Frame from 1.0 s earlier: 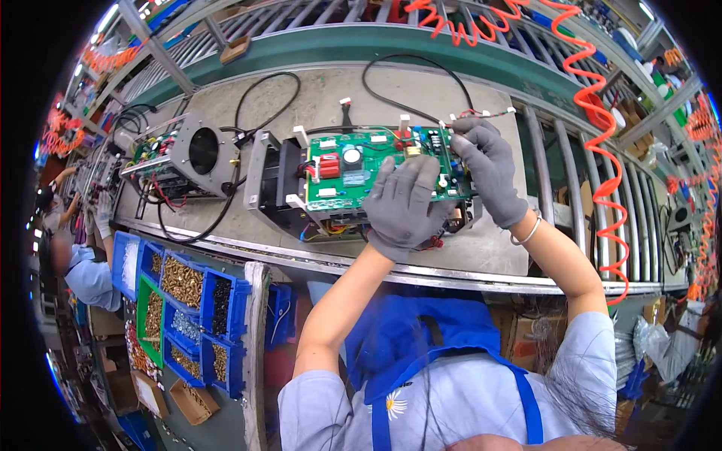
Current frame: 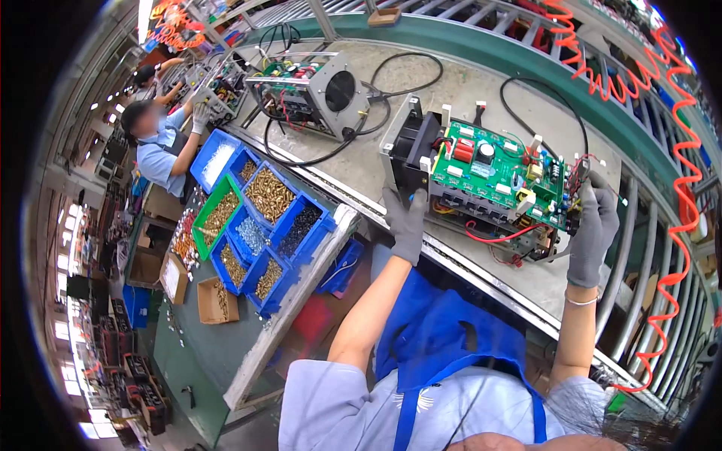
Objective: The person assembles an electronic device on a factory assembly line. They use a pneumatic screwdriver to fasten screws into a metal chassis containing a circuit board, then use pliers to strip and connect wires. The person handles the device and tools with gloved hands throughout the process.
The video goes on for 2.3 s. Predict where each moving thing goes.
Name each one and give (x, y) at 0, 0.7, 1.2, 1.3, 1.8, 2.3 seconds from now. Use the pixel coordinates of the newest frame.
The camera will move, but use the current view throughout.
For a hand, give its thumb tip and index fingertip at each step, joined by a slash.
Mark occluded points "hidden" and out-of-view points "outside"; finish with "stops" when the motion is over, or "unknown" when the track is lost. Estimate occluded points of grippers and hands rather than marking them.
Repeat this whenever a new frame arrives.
left hand: (419, 191)/(391, 183) (405, 204)/(383, 185) (493, 320)/(498, 290) (498, 317)/(501, 287) (503, 299)/(504, 271) (490, 292)/(493, 270)
right hand: (588, 189)/(579, 196) (605, 252)/(627, 237) outside outside outside outside

